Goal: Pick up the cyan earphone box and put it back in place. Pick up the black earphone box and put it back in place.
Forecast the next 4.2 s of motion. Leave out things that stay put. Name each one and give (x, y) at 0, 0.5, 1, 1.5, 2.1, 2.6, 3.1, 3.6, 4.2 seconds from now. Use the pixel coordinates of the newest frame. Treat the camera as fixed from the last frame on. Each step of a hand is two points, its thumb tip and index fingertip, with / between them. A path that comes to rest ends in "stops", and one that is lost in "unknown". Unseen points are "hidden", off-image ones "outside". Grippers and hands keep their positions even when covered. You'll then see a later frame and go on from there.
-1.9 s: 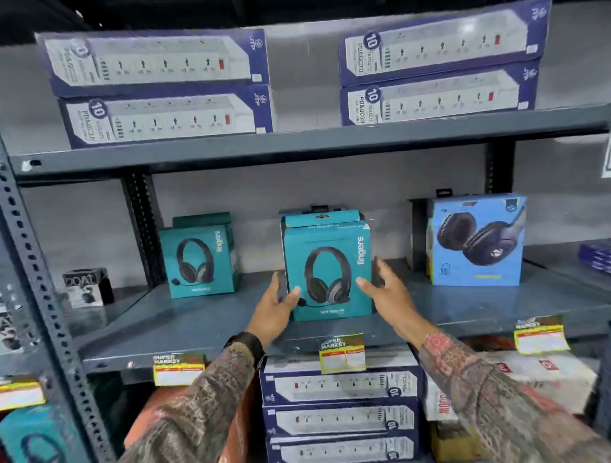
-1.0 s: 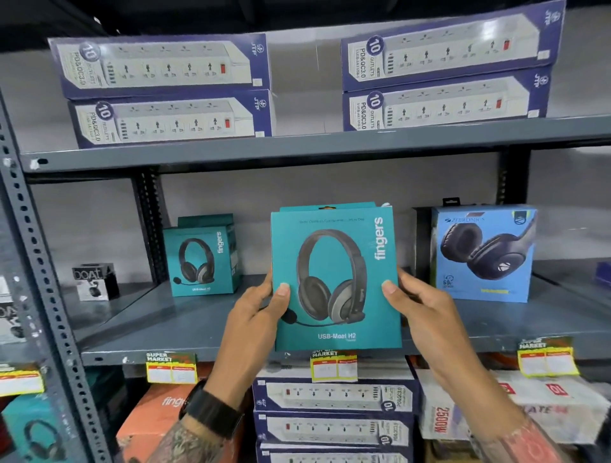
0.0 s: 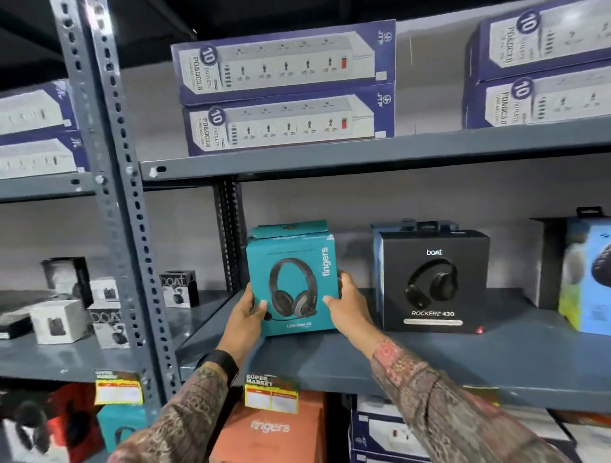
black boAt Rockerz headphone box: (434, 283) (434, 283) (434, 283) (428, 283) (505, 297) (496, 297) (384, 307) (379, 304) (389, 308)
left hand: (263, 306)/(266, 281) (264, 310)/(266, 291) (309, 291)/(313, 275) (402, 297)/(376, 274) (443, 306)/(433, 274) (433, 314)/(408, 279) (345, 335)/(326, 304) (340, 332)/(320, 307) (529, 297)/(532, 276)
right hand: (329, 296)/(329, 278) (320, 302)/(327, 281) (416, 289)/(417, 258) (472, 300)/(480, 273) (588, 315)/(591, 279) (583, 318)/(584, 277) (434, 324)/(433, 291) (428, 324)/(427, 293) outside

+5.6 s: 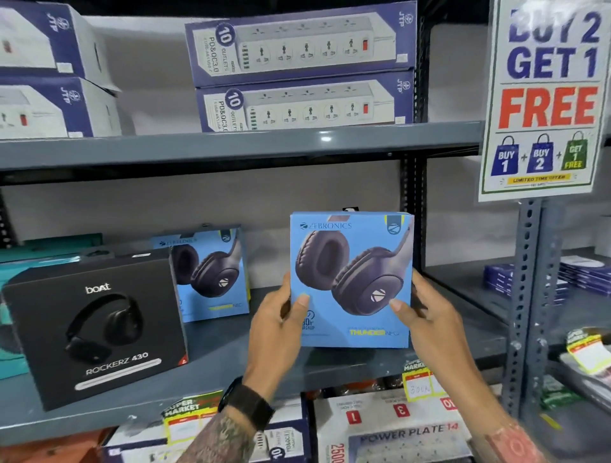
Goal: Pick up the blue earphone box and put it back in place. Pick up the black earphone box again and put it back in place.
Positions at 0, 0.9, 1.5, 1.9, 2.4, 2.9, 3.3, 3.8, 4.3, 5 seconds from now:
black boAt Rockerz headphone box: (101, 330) (101, 330) (101, 330) (101, 330) (101, 330) (101, 330) (77, 329) (34, 330) (143, 321) (382, 278)
blue Zebronics headphone box: (350, 281) (269, 297) (241, 286) (224, 291) stops
left hand: (304, 294)/(302, 270) (206, 317)/(209, 283) (211, 303)/(194, 281) (204, 307)/(190, 304) (201, 313)/(177, 303) (87, 349)/(85, 323) (32, 356)/outside outside (65, 351)/(55, 306) (339, 302)/(330, 264)
right hand: (392, 302)/(399, 265) (327, 319)/(333, 270) (281, 304)/(279, 272) (265, 309)/(263, 274) (263, 317)/(269, 280) (190, 315)/(190, 298) (129, 332)/(158, 299) (130, 339)/(132, 292) (230, 340)/(247, 289) (423, 298)/(430, 268)

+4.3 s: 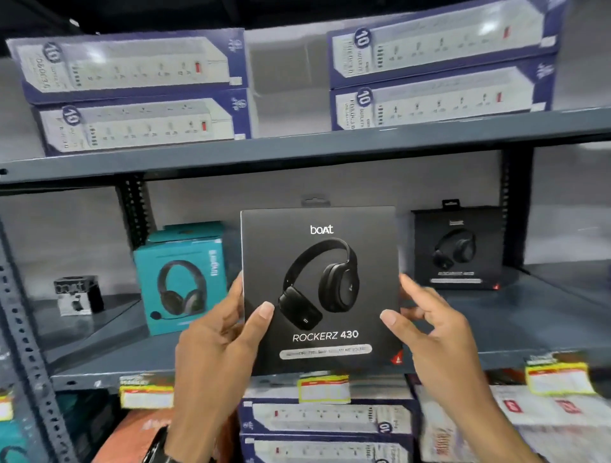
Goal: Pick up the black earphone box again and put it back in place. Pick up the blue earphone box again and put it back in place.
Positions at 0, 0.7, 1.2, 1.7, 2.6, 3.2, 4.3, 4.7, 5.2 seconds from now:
black boAt Rockerz headphone box: (321, 289) (511, 269) (497, 271) (486, 262) (476, 267) (482, 264) stops
blue Zebronics headphone box: (341, 275) (341, 275) (341, 275) (341, 275) (341, 275) (341, 275) (341, 275) (313, 271) (314, 272)
left hand: (269, 308)/(252, 273) (457, 291)/(446, 253) (450, 282)/(426, 261) (434, 240)/(448, 250) (430, 242)/(441, 256) (407, 274)/(400, 255) (253, 256)/(287, 262) (262, 254)/(294, 264) (219, 274)/(224, 270)
right hand: (388, 313)/(405, 268) (553, 293)/(561, 262) (539, 280)/(549, 255) (537, 244)/(524, 242) (523, 246)/(508, 260) (528, 243)/(519, 246) (331, 264)/(362, 248) (333, 259)/(332, 258) (327, 266)/(336, 264)

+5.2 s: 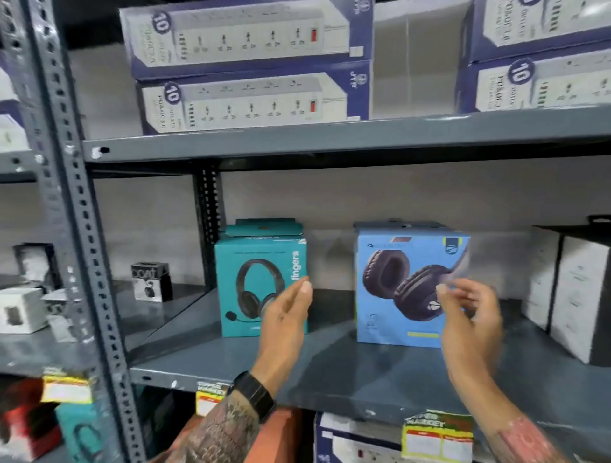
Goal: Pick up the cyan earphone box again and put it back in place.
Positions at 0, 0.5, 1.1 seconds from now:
left hand: (309, 282)/(309, 276) (219, 281)/(240, 282) (194, 264)/(223, 268)
right hand: (441, 286)/(451, 284) (280, 299)/(291, 282) (257, 284)/(301, 268)

